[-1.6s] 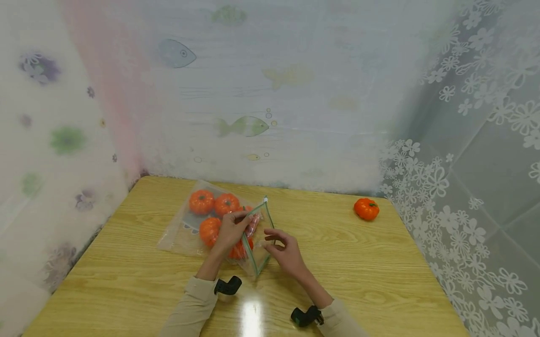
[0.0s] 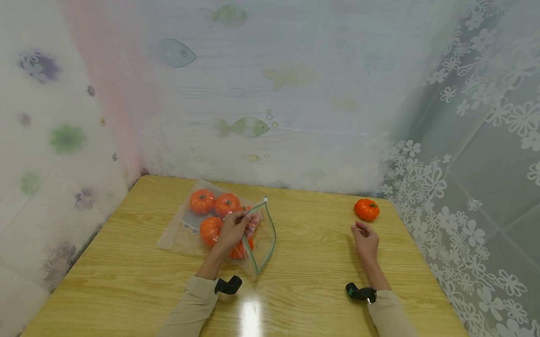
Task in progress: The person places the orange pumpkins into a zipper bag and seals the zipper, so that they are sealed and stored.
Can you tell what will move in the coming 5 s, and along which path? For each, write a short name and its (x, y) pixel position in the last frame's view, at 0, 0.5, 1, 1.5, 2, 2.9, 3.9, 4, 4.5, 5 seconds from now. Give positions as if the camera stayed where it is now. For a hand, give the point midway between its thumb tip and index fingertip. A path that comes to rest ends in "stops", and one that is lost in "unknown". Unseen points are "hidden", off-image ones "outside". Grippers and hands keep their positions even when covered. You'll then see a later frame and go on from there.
small orange pumpkin: (366, 210) (366, 210) (366, 210) (366, 209) (366, 209) (358, 208) (329, 218) (324, 220) (297, 238) (276, 251)
right hand: (352, 223) (365, 223) (368, 218) (369, 210) (369, 208) (359, 206) (330, 218) (325, 220) (300, 238) (279, 248)

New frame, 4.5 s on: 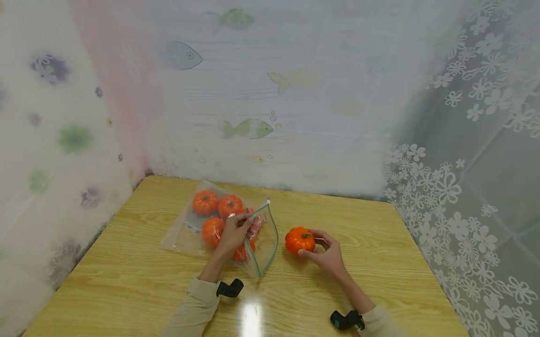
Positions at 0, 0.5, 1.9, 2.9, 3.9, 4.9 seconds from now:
small orange pumpkin: (300, 241) (278, 253) (262, 248) (252, 253) stops
small orange pumpkin: (243, 248) (243, 248) (237, 245) (226, 240) (223, 235) (223, 236)
right hand: (302, 241) (281, 250) (261, 245) (253, 248) (251, 247) (268, 243)

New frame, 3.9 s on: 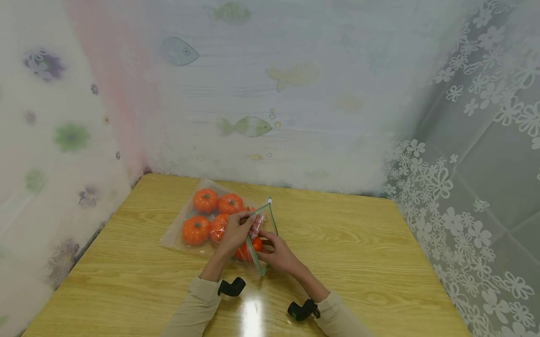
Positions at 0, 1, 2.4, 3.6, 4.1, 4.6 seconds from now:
left hand: (255, 216) (257, 217) (264, 280) (274, 262) (273, 269) (273, 262)
right hand: (251, 240) (268, 237) (269, 201) (274, 198) (277, 193) (282, 195)

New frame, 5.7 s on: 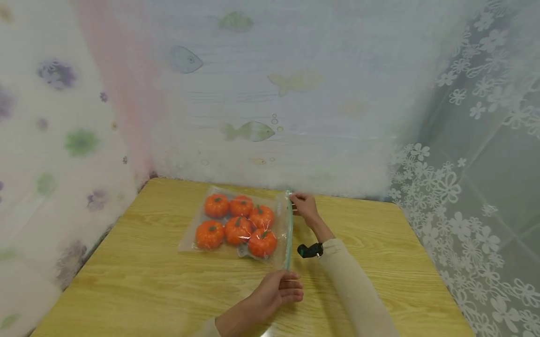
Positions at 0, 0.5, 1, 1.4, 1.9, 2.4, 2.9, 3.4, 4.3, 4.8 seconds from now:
clear zipper bag with green seal: (240, 227) (240, 232) (240, 233) (239, 232) (239, 232) (237, 230) (233, 228) (232, 237) stops
small orange pumpkin: (262, 242) (266, 251) (265, 249) (263, 249) (262, 251) (259, 250) (255, 247) (260, 254) stops
small orange pumpkin: (239, 230) (239, 234) (241, 235) (237, 234) (236, 233) (234, 231) (233, 230) (233, 240) hidden hidden
left hand: (295, 274) (282, 224) (273, 189) (280, 193) (281, 201) (277, 199) (272, 193) (270, 200) (269, 195) (266, 192)
right hand: (287, 196) (290, 201) (287, 202) (284, 201) (282, 203) (278, 203) (277, 208) (281, 225) (286, 247) (285, 259)

